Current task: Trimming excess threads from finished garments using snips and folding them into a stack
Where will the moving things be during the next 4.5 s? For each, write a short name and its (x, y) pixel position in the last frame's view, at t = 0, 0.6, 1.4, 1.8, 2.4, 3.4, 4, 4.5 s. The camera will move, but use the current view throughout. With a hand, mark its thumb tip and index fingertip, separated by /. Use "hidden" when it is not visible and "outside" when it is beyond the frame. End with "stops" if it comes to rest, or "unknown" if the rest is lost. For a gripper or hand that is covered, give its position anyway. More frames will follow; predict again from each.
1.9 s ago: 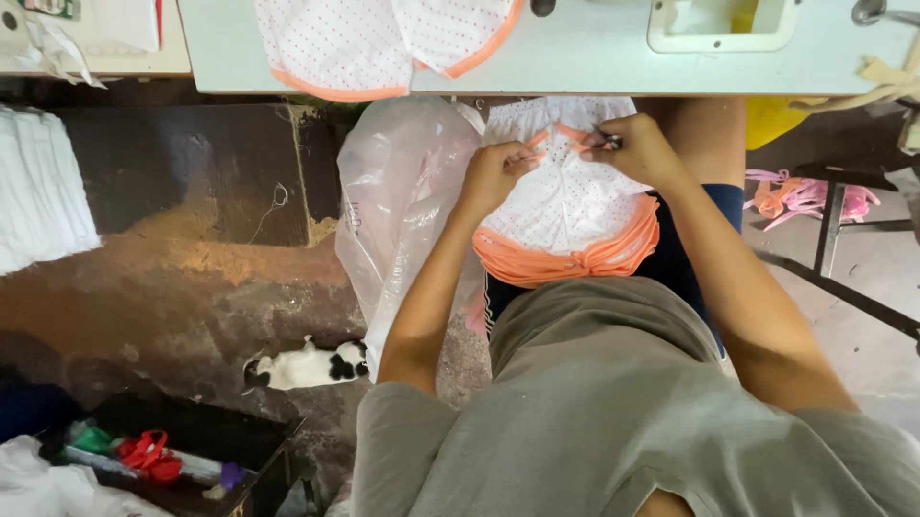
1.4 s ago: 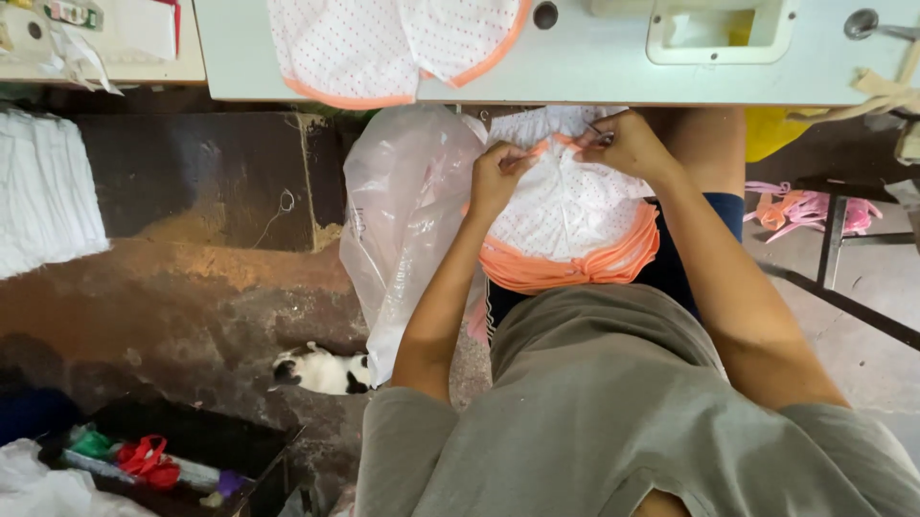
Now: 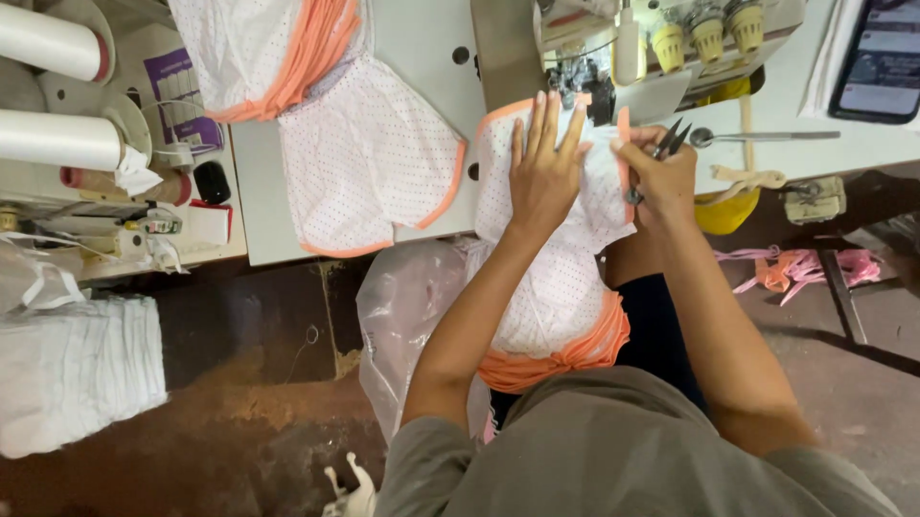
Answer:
black thread snips: (667, 145) (653, 151) (644, 147) (630, 151) (634, 149) (645, 147) (641, 137) (625, 126)
white dotted shorts with orange trim: (561, 180) (543, 169) (548, 172) (536, 175) (549, 168) (558, 161) (495, 135) (517, 62)
left hand: (589, 142)/(580, 106) (554, 71)/(564, 75) (524, 58)/(529, 49) (529, 73)/(512, 72) (521, 56)/(520, 51) (545, 136)/(545, 131) (512, 211)/(478, 159) (509, 159)/(539, 126)
right hand: (614, 141)/(625, 141) (604, 144)/(616, 149) (598, 140)/(608, 150) (597, 139)/(603, 145) (599, 131)/(616, 150) (605, 138)/(605, 138) (598, 134)/(600, 141) (576, 115)/(583, 135)

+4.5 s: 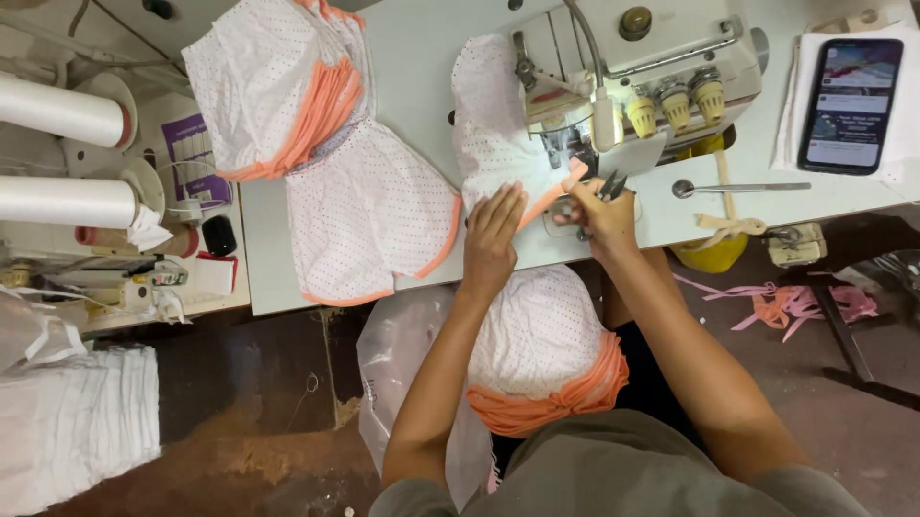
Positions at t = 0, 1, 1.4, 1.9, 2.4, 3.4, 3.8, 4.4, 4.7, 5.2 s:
black thread snips: (608, 191) (604, 193) (610, 201) (540, 202) (571, 257) (590, 277) (440, 260) (590, 372) (585, 305) (576, 374)
white dotted shorts with orange trim: (506, 136) (509, 196) (521, 199) (510, 192) (518, 228) (522, 344) (314, 257) (360, 265) stops
white dotted shorts with orange trim: (538, 337) (538, 337) (538, 337) (538, 337) (538, 337) (538, 337) (538, 337) (533, 333) (531, 314) (539, 348)
left hand: (502, 222)/(528, 194) (484, 217)/(494, 226) (543, 180)/(541, 148) (524, 155)/(533, 152) (510, 203)/(499, 163) (488, 303)/(484, 305) (211, 335)/(219, 327) (511, 410)/(517, 406) (493, 348)/(502, 342) (529, 418)/(528, 412)
right hand: (562, 181)/(570, 198) (568, 192)/(565, 199) (570, 203)/(576, 207) (519, 189)/(530, 200) (550, 259)/(546, 246) (558, 302)/(560, 290) (414, 251)/(388, 257) (587, 399)/(577, 379) (567, 331)/(579, 322) (570, 396)/(568, 386)

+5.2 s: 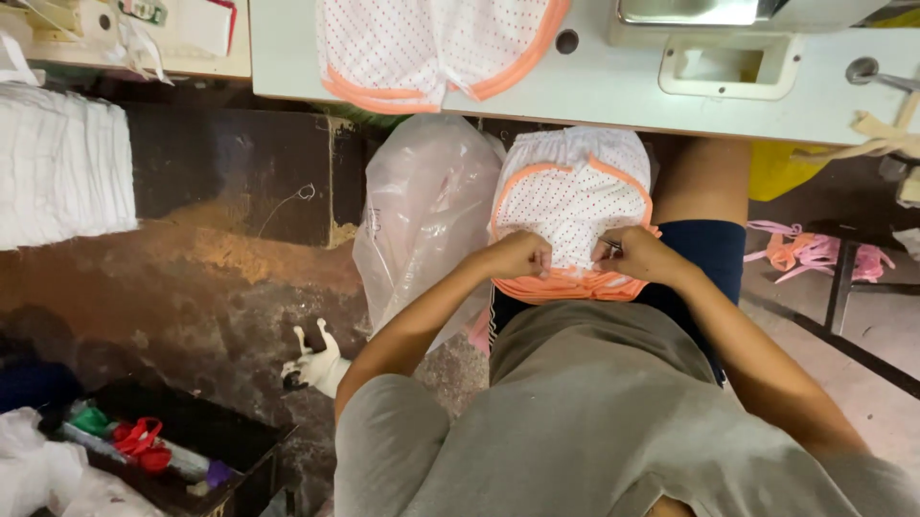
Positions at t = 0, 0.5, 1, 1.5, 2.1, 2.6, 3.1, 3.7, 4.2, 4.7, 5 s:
black thread snips: (611, 250) (628, 192) (622, 161) (651, 151) (887, 98) (822, 61) (821, 51) (825, 38) (815, 46) (791, 45) (791, 19)
white dotted shorts with orange trim: (571, 215) (573, 195) (572, 203) (574, 201) (653, 141) (659, 68) (660, 55) (653, 46) (660, 55) outside outside
left hand: (545, 280)/(546, 274) (547, 234)/(555, 230) (552, 166)/(551, 162) (566, 155)/(560, 142) (720, 9)/(709, 18) (753, 19)/outside outside outside outside (712, 36)/outside (637, 32)/(684, 5)
right hand: (596, 270)/(596, 260) (594, 211)/(596, 205) (604, 170)/(601, 164) (611, 169)/(616, 157) (768, 102)/(781, 108) (762, 47)/(772, 41) (772, 19)/(777, 20) (772, 11)/(776, 11) (770, 18)/(759, 26) (736, 15)/(728, 24) outside/(732, 25)

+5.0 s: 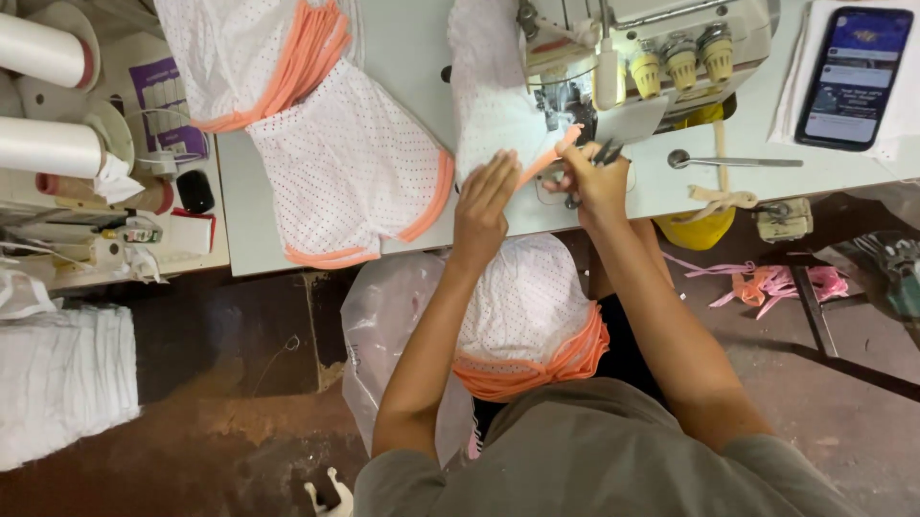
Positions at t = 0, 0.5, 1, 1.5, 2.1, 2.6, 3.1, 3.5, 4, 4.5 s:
black thread snips: (602, 157) (622, 184) (592, 163) (614, 173) (547, 175) (541, 153) (605, 241) (436, 217) (541, 280) (589, 325)
white dotted shorts with orange trim: (497, 103) (477, 100) (500, 164) (523, 173) (509, 161) (523, 206) (504, 328) (307, 201) (360, 227) (360, 227)
white dotted shorts with orange trim: (526, 304) (526, 304) (526, 304) (526, 304) (526, 304) (526, 304) (526, 304) (526, 304) (526, 304) (502, 334)
left hand: (499, 189)/(521, 168) (456, 110)/(427, 93) (464, 192)/(467, 199) (550, 147)/(538, 108) (491, 120)/(494, 77) (486, 162)/(480, 161) (455, 289)/(454, 278) (208, 274)/(206, 270) (406, 320)/(406, 301) (496, 376)/(497, 372)
right hand: (559, 144)/(567, 167) (581, 168)/(582, 188) (555, 154)/(548, 169) (582, 163)/(590, 177) (535, 169)/(536, 171) (539, 157)/(529, 140) (567, 269)/(567, 252) (402, 204)/(378, 211) (525, 295)/(516, 287) (577, 343)/(571, 343)

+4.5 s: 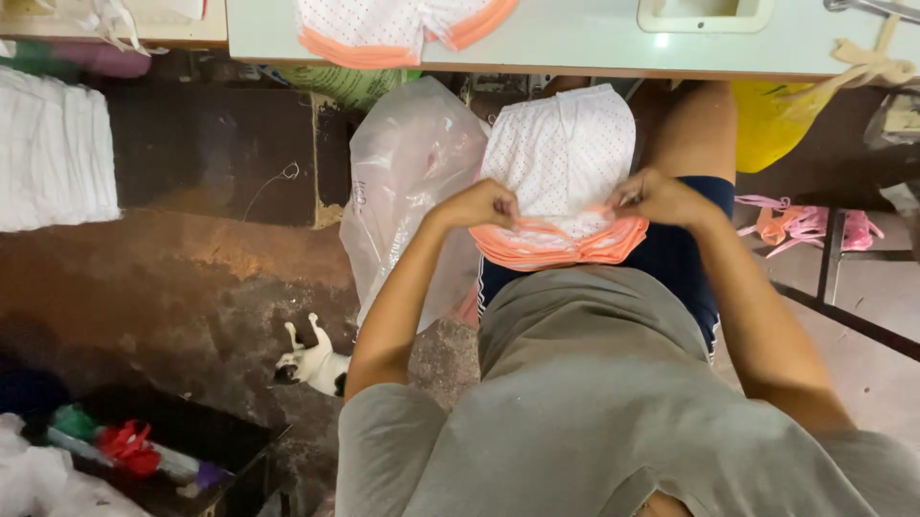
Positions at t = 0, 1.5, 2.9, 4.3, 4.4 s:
black thread snips: (632, 200) (602, 129) outside outside outside
white dotted shorts with orange trim: (558, 165) (559, 188) (630, 70) (632, 4) (634, 9)
left hand: (516, 234)/(518, 229) (546, 146)/(540, 140) outside outside outside
right hand: (612, 217)/(605, 216) (584, 144)/(584, 134) outside outside outside

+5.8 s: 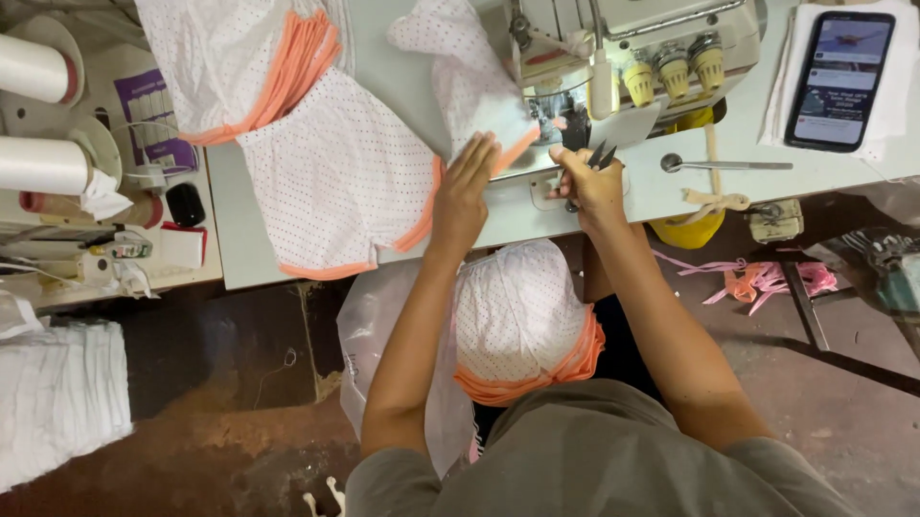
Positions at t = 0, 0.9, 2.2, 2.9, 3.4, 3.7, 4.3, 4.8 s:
black thread snips: (598, 159) (585, 175) (562, 225) (581, 248) (458, 231) (456, 253) (578, 326) (535, 281)
white dotted shorts with orange trim: (471, 89) (510, 182) (516, 205) (517, 303) (330, 223) (361, 201) (365, 250) (365, 250)
left hand: (475, 176)/(501, 148) (472, 193)/(485, 204) (499, 173)/(492, 131) (522, 285)/(520, 282) (182, 319)/(185, 305) (312, 292)/(291, 265) (500, 369)/(500, 367) (495, 299)/(485, 299)
right hand: (553, 148)/(564, 174) (538, 174)/(547, 185) (536, 226)/(537, 223) (555, 282)/(531, 232) (430, 214)/(396, 223) (440, 248)/(424, 241) (569, 348)/(568, 347) (525, 290)/(519, 277)

